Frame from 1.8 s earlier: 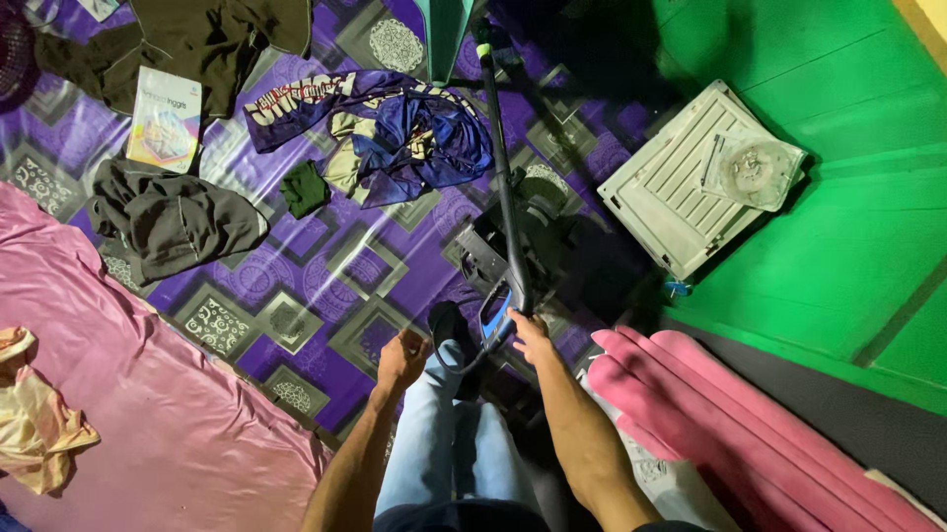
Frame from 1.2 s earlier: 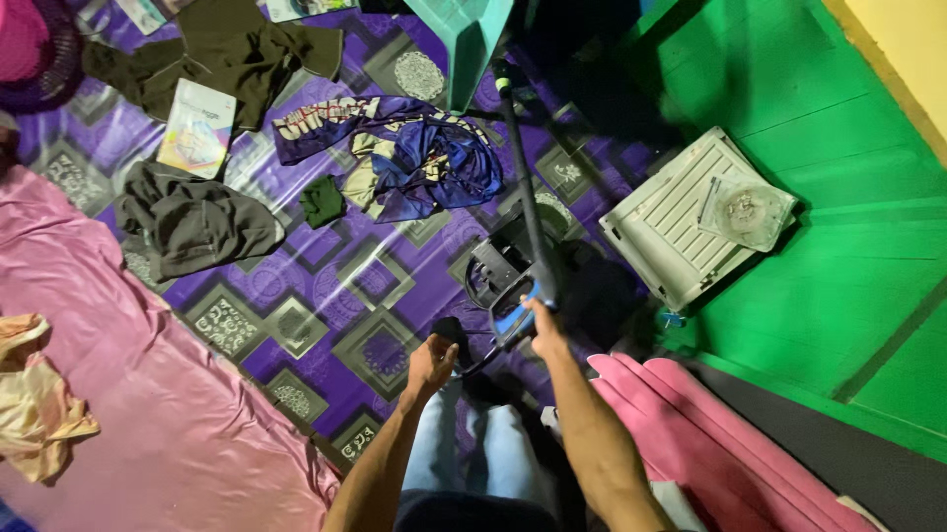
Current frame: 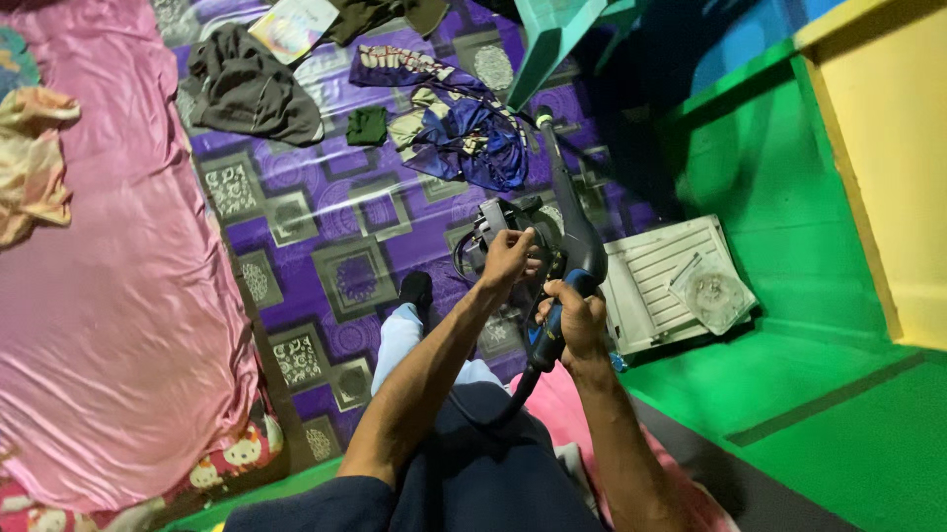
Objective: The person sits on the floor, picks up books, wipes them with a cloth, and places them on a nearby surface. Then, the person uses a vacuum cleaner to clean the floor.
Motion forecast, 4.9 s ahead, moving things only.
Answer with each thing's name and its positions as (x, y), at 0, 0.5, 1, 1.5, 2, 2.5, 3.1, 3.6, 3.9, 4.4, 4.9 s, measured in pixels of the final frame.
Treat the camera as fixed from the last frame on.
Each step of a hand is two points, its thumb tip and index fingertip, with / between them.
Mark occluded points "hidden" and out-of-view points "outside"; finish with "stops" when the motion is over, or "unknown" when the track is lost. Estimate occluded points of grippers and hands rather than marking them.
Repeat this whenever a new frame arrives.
black vacuum wand with blue handle: (571, 214) (466, 174) (391, 215) (376, 250) (371, 255) (329, 256) (302, 244) (329, 242) (366, 232) (415, 251) (385, 240)
left hand: (529, 229)/(529, 238) (456, 192)/(480, 198) (379, 209)/(408, 217) (384, 233)/(392, 243) (377, 244)/(382, 255) (329, 245)/(336, 256) (287, 238)/(307, 243) (325, 234)/(333, 239) (368, 226)/(374, 231) (435, 244)/(422, 260) (397, 228)/(389, 243)
right hand: (550, 282)/(550, 283) (478, 269)/(482, 277) (423, 276)/(430, 259) (393, 286)/(381, 237) (388, 298)/(372, 246) (338, 291)/(322, 246) (291, 279)/(287, 235) (322, 271)/(318, 228) (368, 264)/(360, 219) (435, 300)/(423, 248) (398, 272)/(380, 229)

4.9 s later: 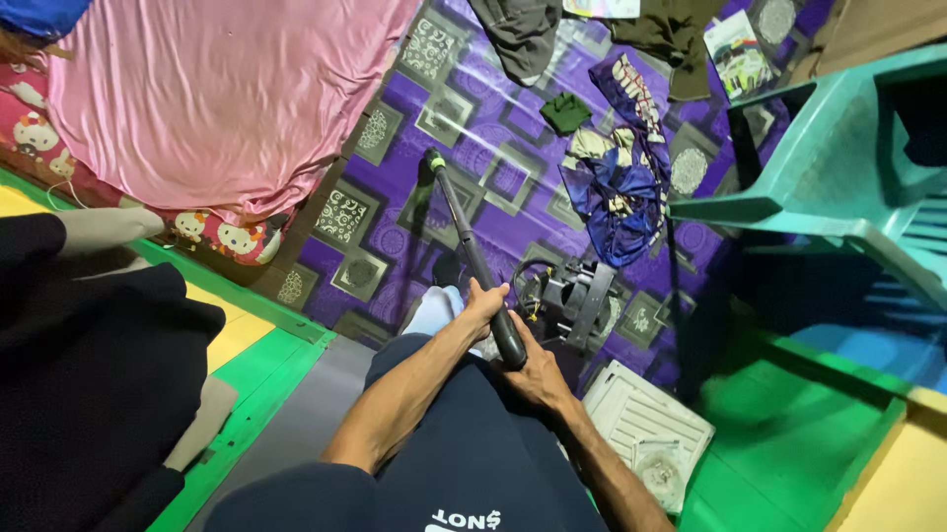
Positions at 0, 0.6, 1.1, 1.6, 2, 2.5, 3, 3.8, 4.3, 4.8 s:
black vacuum wand with blue handle: (473, 251) (439, 166) (426, 144) (463, 208) (521, 298) (536, 308) (478, 259) (415, 191) (435, 194) (496, 239)
left hand: (506, 284)/(484, 278) (465, 193)/(459, 196) (442, 170)/(447, 176) (478, 219)/(469, 221) (554, 310)/(533, 300) (575, 329)/(532, 319) (502, 272)/(479, 269) (431, 219)/(441, 215) (462, 211)/(464, 214) (533, 255)/(524, 260)
right hand: (494, 367)/(513, 312) (465, 252)/(477, 196) (456, 224)/(460, 171) (487, 291)/(497, 238) (573, 397)/(575, 340) (584, 419)/(591, 362) (520, 363)/(520, 302) (441, 270)/(448, 220) (477, 275)/(480, 223) (543, 330)/(548, 276)

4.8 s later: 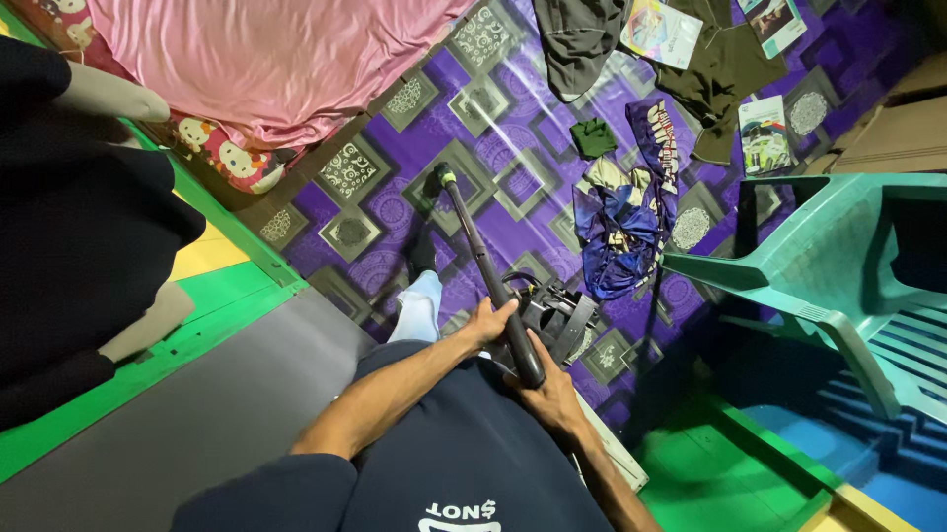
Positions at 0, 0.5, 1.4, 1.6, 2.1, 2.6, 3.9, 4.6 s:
black vacuum wand with blue handle: (487, 272) (469, 229) (404, 131) (410, 132) (450, 225) (471, 287) (418, 160) (434, 192)
left hand: (515, 299)/(503, 301) (493, 258)/(492, 260) (421, 159)/(427, 173) (429, 160)/(434, 173) (472, 245)/(460, 245) (495, 312)/(461, 304) (427, 196)/(440, 207) (443, 231)/(450, 243)
right hand: (508, 381)/(529, 328) (495, 332)/(510, 277) (410, 212)/(429, 161) (413, 213)/(434, 161) (450, 314)/(481, 264) (473, 396)/(505, 340) (413, 246)/(444, 204) (433, 289)/(462, 243)

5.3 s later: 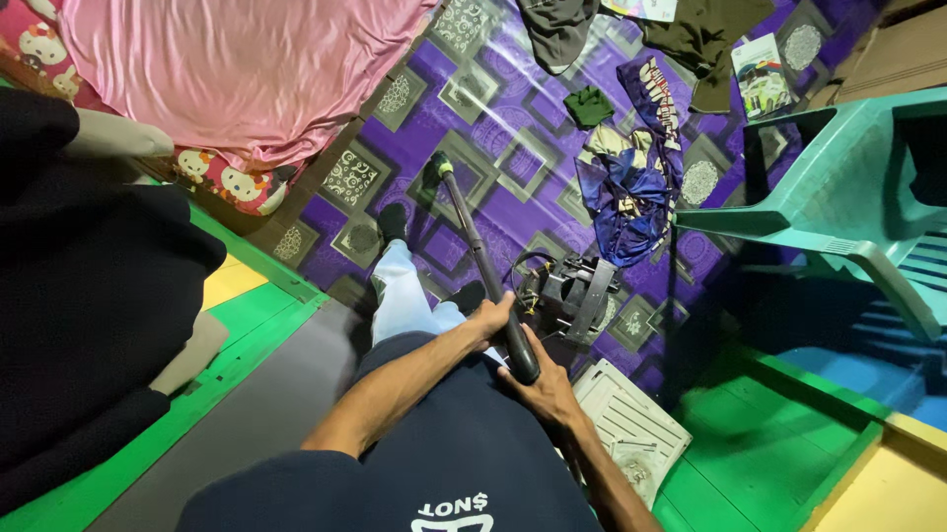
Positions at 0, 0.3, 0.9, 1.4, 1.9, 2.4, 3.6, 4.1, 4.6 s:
black vacuum wand with blue handle: (484, 266) (477, 260) (430, 219) (394, 163) (400, 159) (430, 210) (408, 194) (396, 160) (425, 167)
left hand: (511, 293)/(513, 309) (499, 288)/(502, 306) (458, 246)/(457, 262) (409, 205)/(421, 220) (415, 207)/(426, 219) (458, 230)/(445, 233) (439, 220)/(412, 224) (414, 195)/(408, 197) (447, 205)/(453, 209)
right hand: (500, 373)/(526, 323) (490, 373)/(516, 320) (436, 323)/(464, 270) (399, 260)/(423, 207) (407, 254)/(429, 202) (432, 303)/(460, 244) (408, 292)/(433, 235) (399, 256)/(414, 203) (430, 256)/(454, 205)

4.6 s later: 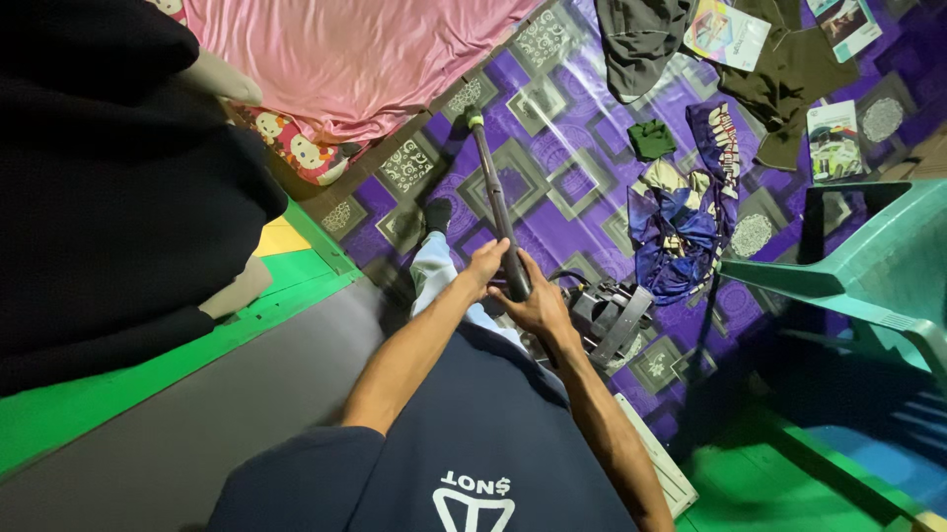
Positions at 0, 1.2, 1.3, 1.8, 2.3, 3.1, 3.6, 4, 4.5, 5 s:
black vacuum wand with blue handle: (497, 202) (554, 270) (552, 259) (536, 203) (533, 139) (549, 74) (553, 124) (553, 226) (558, 266) (546, 197)
left hand: (507, 240)/(511, 243) (566, 311)/(539, 304) (563, 300)/(537, 295) (545, 249)/(533, 250) (536, 185)/(526, 191) (558, 114)/(556, 125) (564, 162)/(557, 176) (561, 255)/(555, 270) (570, 313)/(565, 326) (557, 236)/(553, 252)
right hand: (491, 294)/(522, 247) (550, 378)/(583, 337) (546, 362)/(582, 323) (522, 292)/(560, 263) (506, 205)/(548, 185) (519, 142)/(558, 110) (529, 203)/(568, 164) (538, 320)/(580, 276) (560, 367)/(596, 322) (538, 279)/(574, 241)

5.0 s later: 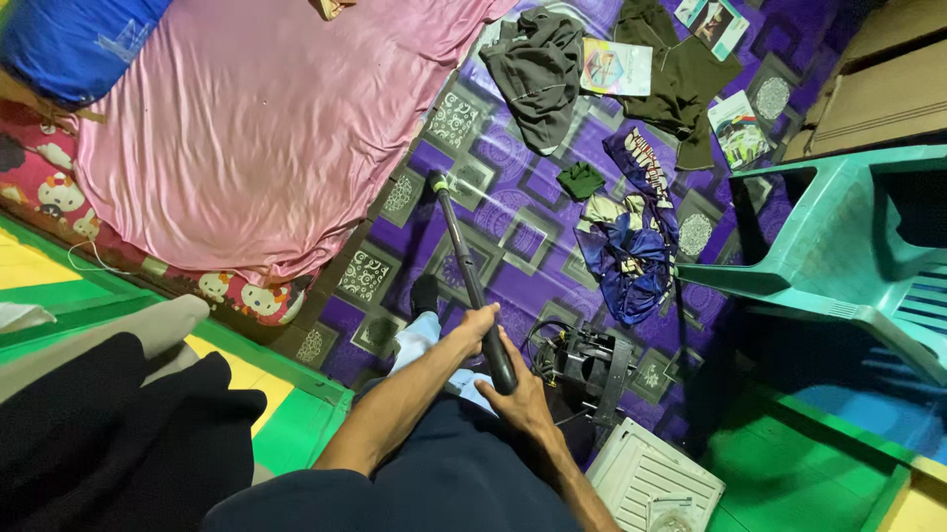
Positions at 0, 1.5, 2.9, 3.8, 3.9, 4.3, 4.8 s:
black vacuum wand with blue handle: (472, 281) (488, 288) (497, 351) (443, 255) (444, 255) (466, 276) (517, 341)
left hand: (499, 303)/(500, 318) (502, 303)/(505, 320) (524, 356)/(529, 372) (468, 278)/(477, 289) (470, 278)/(478, 288) (490, 284)/(496, 297) (536, 346)/(540, 358)
right hand: (477, 386)/(504, 332) (498, 396)/(523, 342) (530, 467)/(541, 406) (476, 352)/(474, 298) (478, 352)/(474, 299) (503, 375)/(504, 318) (549, 463)/(561, 397)

